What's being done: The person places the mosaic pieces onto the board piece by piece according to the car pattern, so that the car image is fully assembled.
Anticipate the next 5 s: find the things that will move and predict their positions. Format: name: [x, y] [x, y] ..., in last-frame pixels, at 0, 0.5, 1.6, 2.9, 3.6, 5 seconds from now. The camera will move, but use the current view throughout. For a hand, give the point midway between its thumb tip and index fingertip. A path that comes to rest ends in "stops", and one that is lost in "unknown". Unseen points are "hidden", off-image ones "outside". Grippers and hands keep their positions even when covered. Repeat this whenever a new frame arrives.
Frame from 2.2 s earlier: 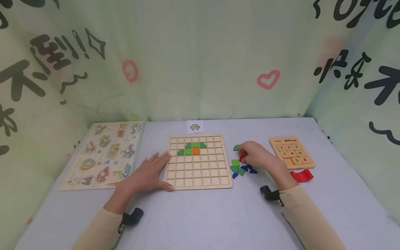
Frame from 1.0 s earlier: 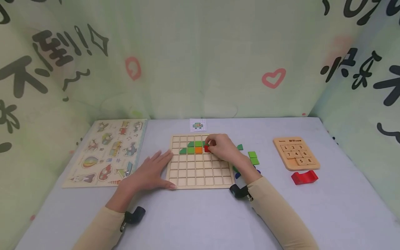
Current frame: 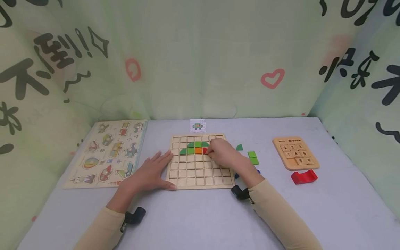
dark green quarter-circle tile: [239, 148] hidden [239, 149] [213, 149] stops
right hand: [213, 153] [237, 144] [243, 151] [220, 147] [222, 153] [239, 167]

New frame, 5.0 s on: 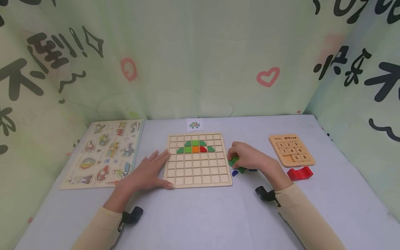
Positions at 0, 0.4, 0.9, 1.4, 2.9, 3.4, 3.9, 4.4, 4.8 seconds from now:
dark green quarter-circle tile: [233, 163] [231, 164] [201, 160] [181, 156] stops
light green square tile: [236, 158] [236, 158] [236, 158] [236, 158] [236, 158] [235, 158] [234, 157] [234, 159] [224, 156]
right hand: [236, 165] [237, 164] [208, 159] [188, 156] [188, 158] [204, 151] [237, 156] [239, 158] [231, 154]

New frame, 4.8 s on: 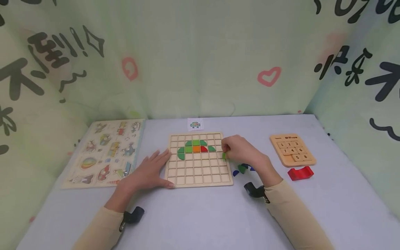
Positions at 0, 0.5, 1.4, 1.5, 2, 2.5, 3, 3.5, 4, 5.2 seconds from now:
light green square tile: [225, 156] [190, 154] stops
light green square tile: [249, 152] [249, 152] [249, 152] [249, 152] [249, 152] [248, 153] [218, 148] [197, 154] stops
right hand: [232, 153] [198, 152] [215, 152] [223, 151] [252, 151] [253, 151] [224, 147] [204, 151] [209, 154] [255, 160]

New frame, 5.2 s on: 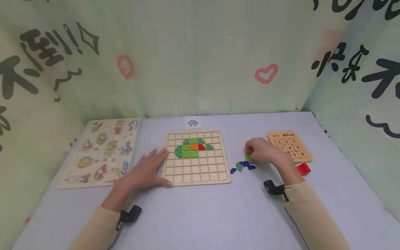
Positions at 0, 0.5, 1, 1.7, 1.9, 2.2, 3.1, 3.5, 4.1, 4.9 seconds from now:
light green square tile: [248, 157] [232, 146] [206, 152] [202, 153] stops
dark green quarter-circle tile: [239, 167] [239, 167] [239, 167] [239, 167] [239, 167] [239, 167] [236, 163] [237, 161] [239, 158] [217, 154]
right hand: [252, 158] [238, 144] [211, 149] [213, 154] [218, 155] [231, 160] [240, 164] [239, 161] [243, 160] [223, 154]

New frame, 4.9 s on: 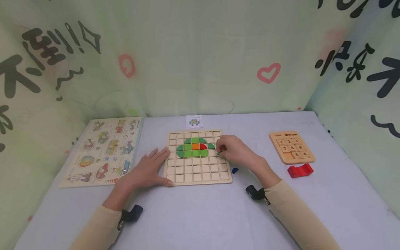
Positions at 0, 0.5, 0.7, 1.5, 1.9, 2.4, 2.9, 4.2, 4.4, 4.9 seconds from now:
dark green quarter-circle tile: [219, 153] [212, 155] [211, 156] [211, 154] stops
blue semicircle tile: [235, 170] [235, 170] [235, 170] [235, 170] [235, 170] [235, 170] [234, 170] [203, 161] stops
right hand: [225, 153] [218, 156] [218, 156] [218, 153] [216, 152] [227, 156] [239, 171] [212, 159] stops

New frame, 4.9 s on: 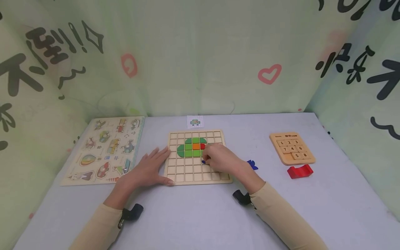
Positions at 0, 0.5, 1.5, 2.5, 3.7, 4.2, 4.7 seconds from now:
blue semicircle tile: hidden hidden [244, 160] [208, 156] [205, 158] stops
blue semicircle tile: [251, 162] hidden hidden hidden hidden [248, 162] [241, 161]
right hand: [211, 161] [232, 156] [250, 161] [213, 155] [235, 156] [253, 161] [247, 160]

